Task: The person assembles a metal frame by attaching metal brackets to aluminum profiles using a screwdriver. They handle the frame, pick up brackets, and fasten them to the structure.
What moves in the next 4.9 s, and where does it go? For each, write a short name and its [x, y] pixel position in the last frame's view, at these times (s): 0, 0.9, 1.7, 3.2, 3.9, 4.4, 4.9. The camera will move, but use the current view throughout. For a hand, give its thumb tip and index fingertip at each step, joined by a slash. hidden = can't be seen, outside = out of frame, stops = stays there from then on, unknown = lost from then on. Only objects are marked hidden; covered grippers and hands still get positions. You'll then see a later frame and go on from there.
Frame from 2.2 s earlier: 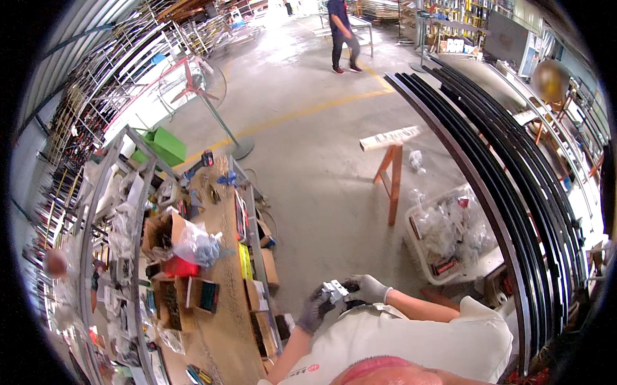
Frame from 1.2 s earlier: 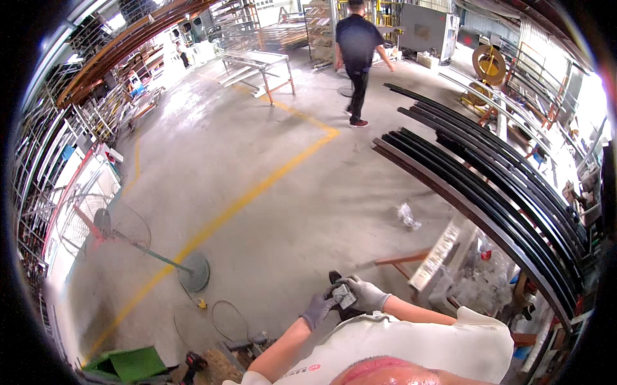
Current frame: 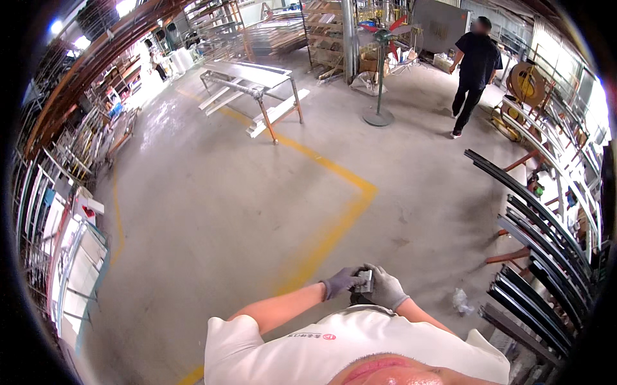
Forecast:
silver metal corner bracket: [364, 281] [365, 132] [436, 89] hidden hidden [476, 49] [485, 50]
left hand: [367, 278]/[371, 274] [363, 133]/[366, 133] [436, 89]/[436, 89] [473, 68]/[473, 70] [476, 56]/[476, 58] [475, 48]/[476, 50] [486, 49]/[486, 51]
right hand: [362, 292]/[368, 267] [367, 132]/[361, 120] [441, 87]/[436, 88] [476, 65]/[475, 65] [480, 56]/[478, 57] [478, 48]/[477, 49] [488, 50]/[486, 50]

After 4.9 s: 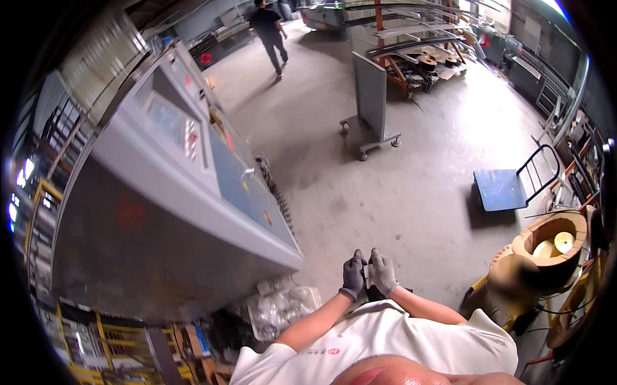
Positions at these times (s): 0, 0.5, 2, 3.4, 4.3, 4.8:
silver metal corner bracket: [367, 275] [325, 150] [298, 50] [306, 22] [304, 18] [306, 13]
left hand: [356, 251]/[364, 266] [315, 141]/[323, 149] [295, 51]/[296, 52] [306, 19]/[306, 21] [303, 18]/[304, 18] [305, 12]/[306, 13]
right hand: [374, 251]/[368, 270] [325, 134]/[327, 148] [298, 45]/[298, 49] [309, 21]/[308, 23] [308, 15]/[307, 16] [322, 8]/[324, 9]

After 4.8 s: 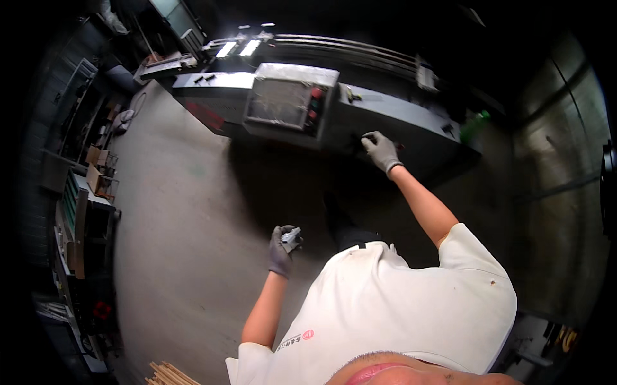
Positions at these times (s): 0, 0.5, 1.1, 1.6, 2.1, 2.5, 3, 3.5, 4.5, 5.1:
silver metal corner bracket: [291, 238] [242, 172] [274, 142] [331, 201] [402, 316] [436, 349] outside outside hidden hidden
silver metal corner bracket: hidden hidden hidden hidden [401, 327] [427, 376] outside outside hidden hidden
yellow and black screwdriver: [350, 95] [353, 99] [352, 138] [333, 204] [410, 341] outside outside outside hidden hidden
left hand: [277, 228]/[291, 229] [231, 166]/[244, 163] [276, 136]/[285, 138] [330, 195]/[342, 196] [419, 309]/[406, 319] [448, 350]/[440, 354] outside outside unknown
right hand: [364, 141]/[367, 137] [352, 109]/[363, 102] [345, 150]/[359, 153] [320, 195]/[329, 199] [401, 328]/[400, 333] [425, 383]/[426, 384] outside outside outside outside

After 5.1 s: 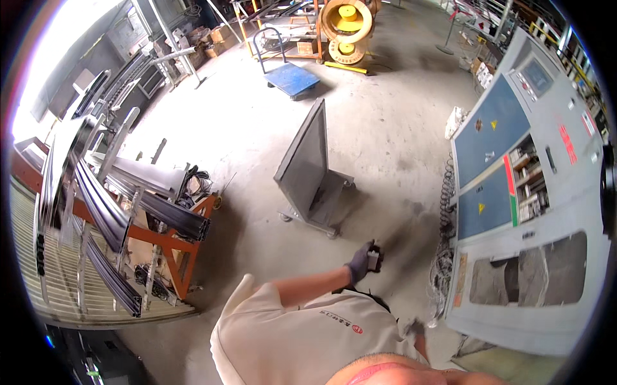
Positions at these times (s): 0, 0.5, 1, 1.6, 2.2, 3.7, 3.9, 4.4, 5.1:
silver metal corner bracket: [372, 260] [384, 132] [350, 77] [287, 42] [233, 42] [204, 22] [206, 18] [211, 14] [221, 9]
silver metal corner bracket: hidden hidden [413, 74] [327, 49] [264, 43] hidden hidden hidden [223, 7]
yellow and black screwdriver: hidden hidden [416, 68] hidden hidden hidden hidden [236, 20] [226, 5]
left hand: [370, 239]/[380, 252] [379, 121]/[393, 129] [341, 74]/[348, 73] [289, 41]/[286, 42] [235, 40]/[232, 43] [204, 22]/[204, 24] [205, 17]/[206, 19] [210, 14]/[212, 14] [222, 7]/[223, 8]
right hand: [409, 308]/[412, 309] [423, 217]/[425, 221] [411, 72]/[412, 73] [359, 81]/[362, 84] [263, 42]/[266, 42] [231, 33]/[233, 33] [236, 32]/[237, 33] [234, 21]/[236, 21] [224, 7]/[225, 6]

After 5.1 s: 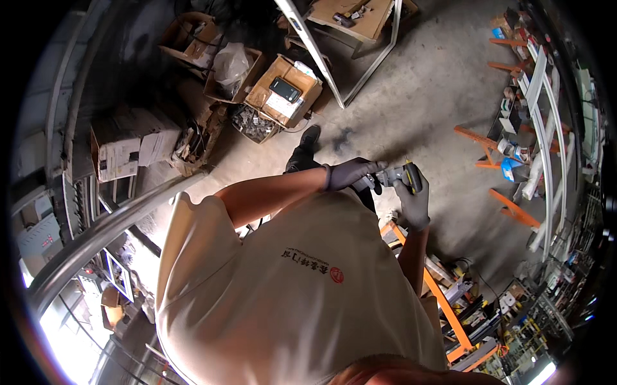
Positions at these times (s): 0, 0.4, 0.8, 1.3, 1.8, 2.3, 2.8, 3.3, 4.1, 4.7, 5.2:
silver metal corner bracket: [367, 181] [426, 199] [469, 214] [537, 149] [564, 132] [575, 141] [571, 135] [565, 117] [560, 117] [555, 120] [551, 122]
silver metal corner bracket: [389, 177] [455, 196] [482, 198] [542, 147] [567, 126] [577, 141] [572, 124] [566, 107] [561, 108] [547, 106] [554, 121]
yellow and black screwdriver: [413, 176] [468, 196] [487, 197] [542, 189] [572, 157] [576, 146] [578, 130] [577, 136] [571, 135] [561, 128] [550, 125]
left hand: [385, 165]/[385, 180] [450, 200]/[444, 206] [482, 206]/[476, 205] [543, 140]/[542, 151] [569, 124]/[565, 127] [574, 147]/[578, 140] [577, 123]/[571, 131] [568, 97]/[566, 102] [560, 96]/[561, 101] [553, 94]/[548, 92] [556, 117]/[554, 117]
right hand: [395, 182]/[400, 180] [455, 198]/[458, 191] [482, 205]/[484, 193] [540, 191]/[538, 187] [574, 165]/[571, 163] [575, 145]/[575, 142] [573, 136]/[577, 131] [581, 144]/[576, 146] [572, 140]/[573, 145] [565, 131]/[558, 122] [549, 131]/[550, 130]

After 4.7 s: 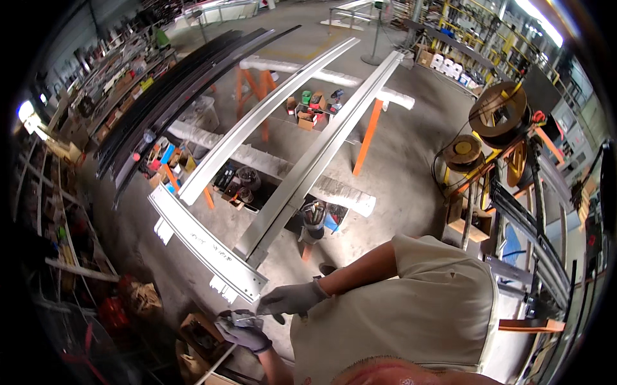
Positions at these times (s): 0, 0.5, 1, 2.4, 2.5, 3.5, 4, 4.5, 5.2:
silver metal corner bracket: [259, 318] [268, 324] [273, 323] [279, 327] [281, 329] [284, 328] [290, 323] [305, 275] [289, 240]
silver metal corner bracket: [245, 319] [258, 300] [264, 299] [264, 300] [265, 299] [269, 294] [278, 290] [298, 244] [284, 204]
yellow and black screwdriver: [265, 312] [267, 290] [272, 291] [273, 287] [273, 287] [274, 283] [286, 277] [316, 228] [299, 197]
left hand: [222, 323]/[222, 314] [248, 298]/[250, 298] [255, 299]/[255, 297] [260, 300]/[259, 296] [259, 303]/[259, 297] [267, 300]/[261, 293] [275, 297]/[271, 292] [294, 248]/[292, 244] [277, 217]/[283, 213]
right hand: [265, 313]/[260, 315] [276, 285]/[273, 280] [279, 291]/[272, 283] [281, 284]/[277, 280] [279, 286]/[276, 281] [280, 281]/[276, 277] [288, 274]/[288, 269] [316, 228]/[318, 218] [294, 204]/[288, 194]

